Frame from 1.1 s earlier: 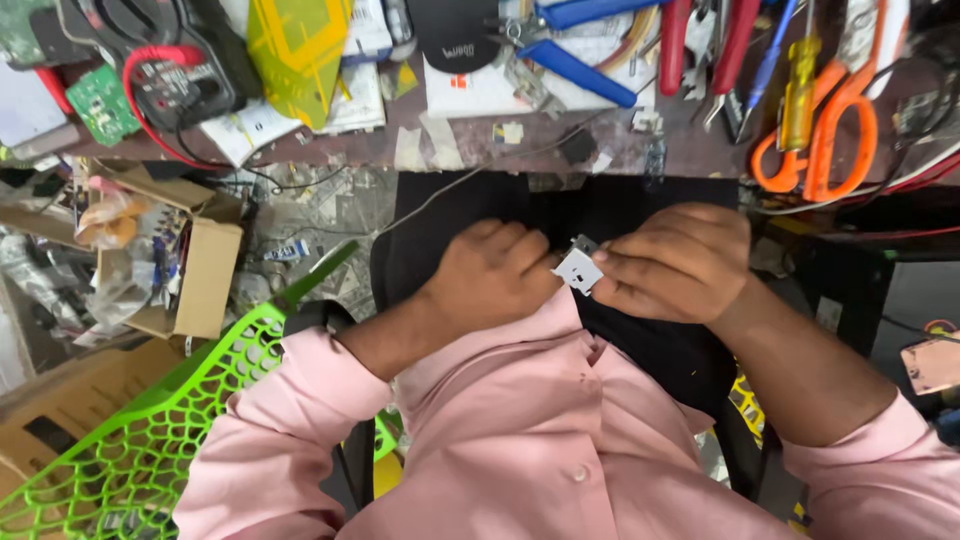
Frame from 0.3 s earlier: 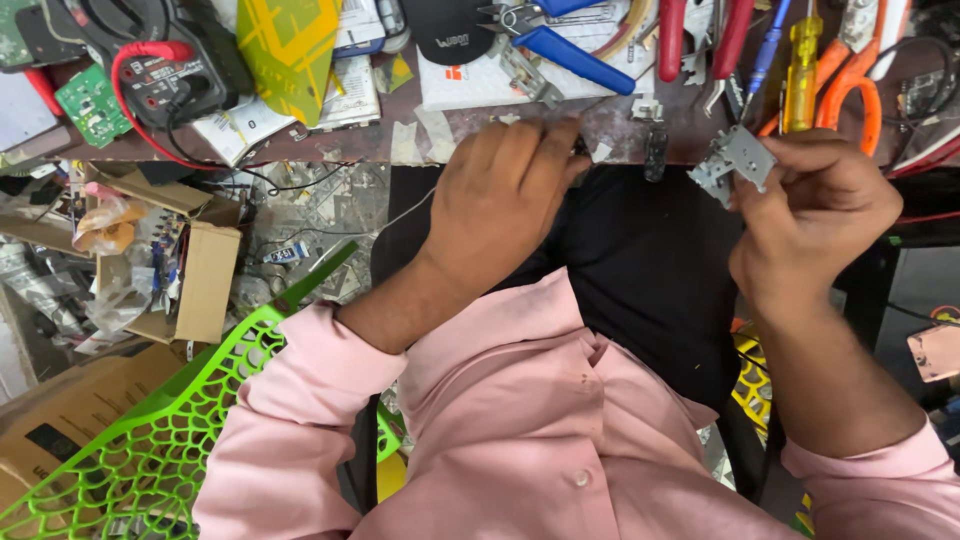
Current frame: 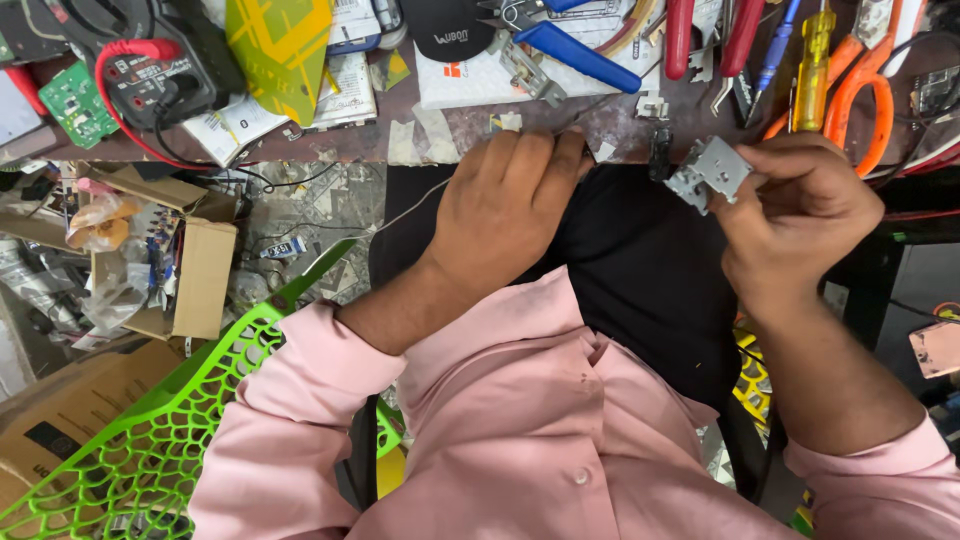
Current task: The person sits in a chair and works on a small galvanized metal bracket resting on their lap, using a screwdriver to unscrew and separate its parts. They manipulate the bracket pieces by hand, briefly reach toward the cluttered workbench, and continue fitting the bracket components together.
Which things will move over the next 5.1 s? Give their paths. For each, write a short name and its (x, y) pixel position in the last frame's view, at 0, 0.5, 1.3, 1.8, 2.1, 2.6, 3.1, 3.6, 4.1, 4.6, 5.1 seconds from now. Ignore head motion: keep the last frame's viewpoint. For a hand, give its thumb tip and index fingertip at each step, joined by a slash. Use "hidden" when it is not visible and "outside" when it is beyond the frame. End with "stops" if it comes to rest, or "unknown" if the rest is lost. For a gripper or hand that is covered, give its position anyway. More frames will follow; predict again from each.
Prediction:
small galvanized metal bracket: (710, 172) (695, 171) (652, 230) (650, 341) (643, 349) (632, 334) (637, 336) (633, 351) (673, 245) (697, 265) (686, 274)
small black switch with brass terminals: (585, 153) (593, 162) (549, 244) (568, 263) (581, 266) (592, 270) (599, 271) (580, 289) (548, 287) (557, 292) (556, 280)
left hand: (587, 167)/(575, 128) (579, 207)/(601, 169) (538, 267)/(513, 227) (555, 298)/(539, 280) (555, 311)/(544, 287) (553, 301)/(573, 274) (554, 304)/(577, 280) (562, 303)/(534, 292) (547, 292)/(513, 268) (550, 290)/(519, 271) (547, 278)/(524, 260)
right hand: (729, 167)/(746, 161) (713, 174)/(730, 152) (664, 221)/(680, 207) (655, 324)/(645, 303) (645, 329)/(644, 311) (642, 300)/(632, 292) (638, 311)/(635, 293) (633, 323)/(634, 307) (689, 247)/(682, 225) (708, 265)/(682, 236) (698, 274)/(677, 247)

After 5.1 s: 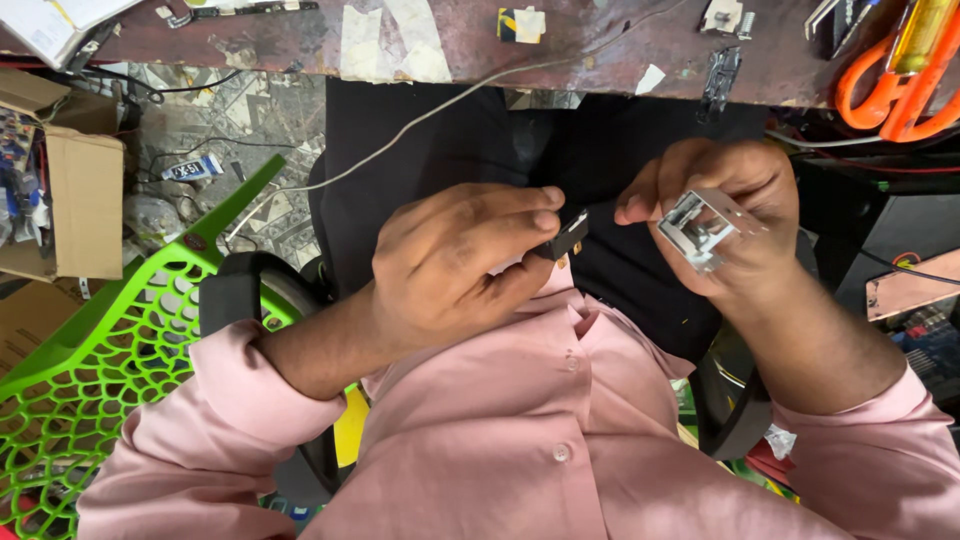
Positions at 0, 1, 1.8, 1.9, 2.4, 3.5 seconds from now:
small galvanized metal bracket: (703, 228) (653, 198) (626, 206) (622, 212) (603, 213) (634, 241)
small black switch with brass terminals: (564, 235) (541, 183) (524, 197) (523, 203) (516, 209) (530, 247)
left hand: (549, 231)/(536, 215) (546, 219)/(552, 151) (577, 206)/(584, 188) (571, 216)/(581, 193) (565, 207)/(572, 201) (589, 254)/(589, 232)
right hand: (717, 229)/(697, 196) (667, 206)/(660, 182) (642, 211)/(636, 190) (635, 216)/(633, 195) (626, 219)/(629, 200) (636, 226)/(630, 215)

